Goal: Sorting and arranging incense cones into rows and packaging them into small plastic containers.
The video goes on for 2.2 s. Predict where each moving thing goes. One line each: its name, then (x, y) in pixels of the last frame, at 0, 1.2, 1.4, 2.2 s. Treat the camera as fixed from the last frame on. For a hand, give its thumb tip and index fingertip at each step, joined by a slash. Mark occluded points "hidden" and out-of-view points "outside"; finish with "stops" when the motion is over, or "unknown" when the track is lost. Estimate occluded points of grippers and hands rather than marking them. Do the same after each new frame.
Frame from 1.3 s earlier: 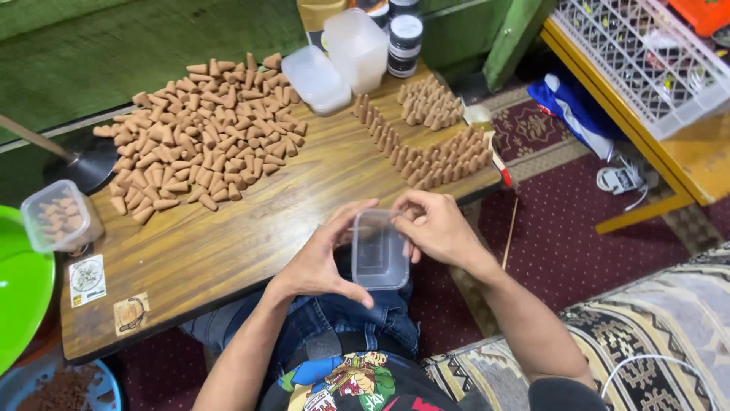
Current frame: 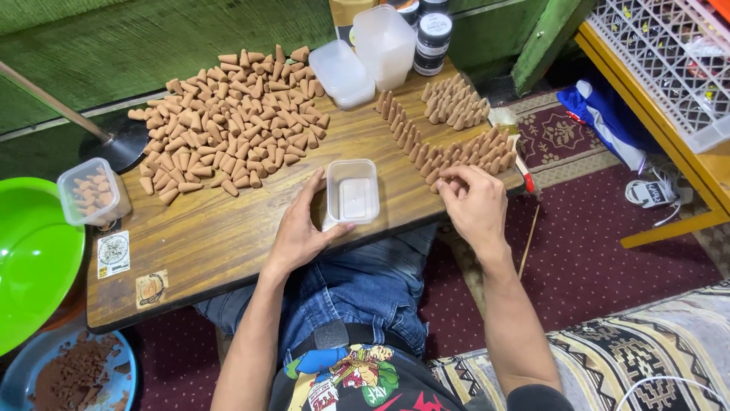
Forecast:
clear empty plastic container: (352, 192) (359, 189) (371, 206) (372, 245)
brown incense cone: (438, 186) (425, 190) (412, 196) (366, 228)
left hand: (354, 230)/(325, 171) (359, 224)/(332, 173) (363, 240)/(351, 184) (366, 269)/(368, 209)
right hand: (440, 185)/(440, 178) (430, 193)/(430, 187) (415, 200)/(416, 194) (371, 232)/(365, 226)

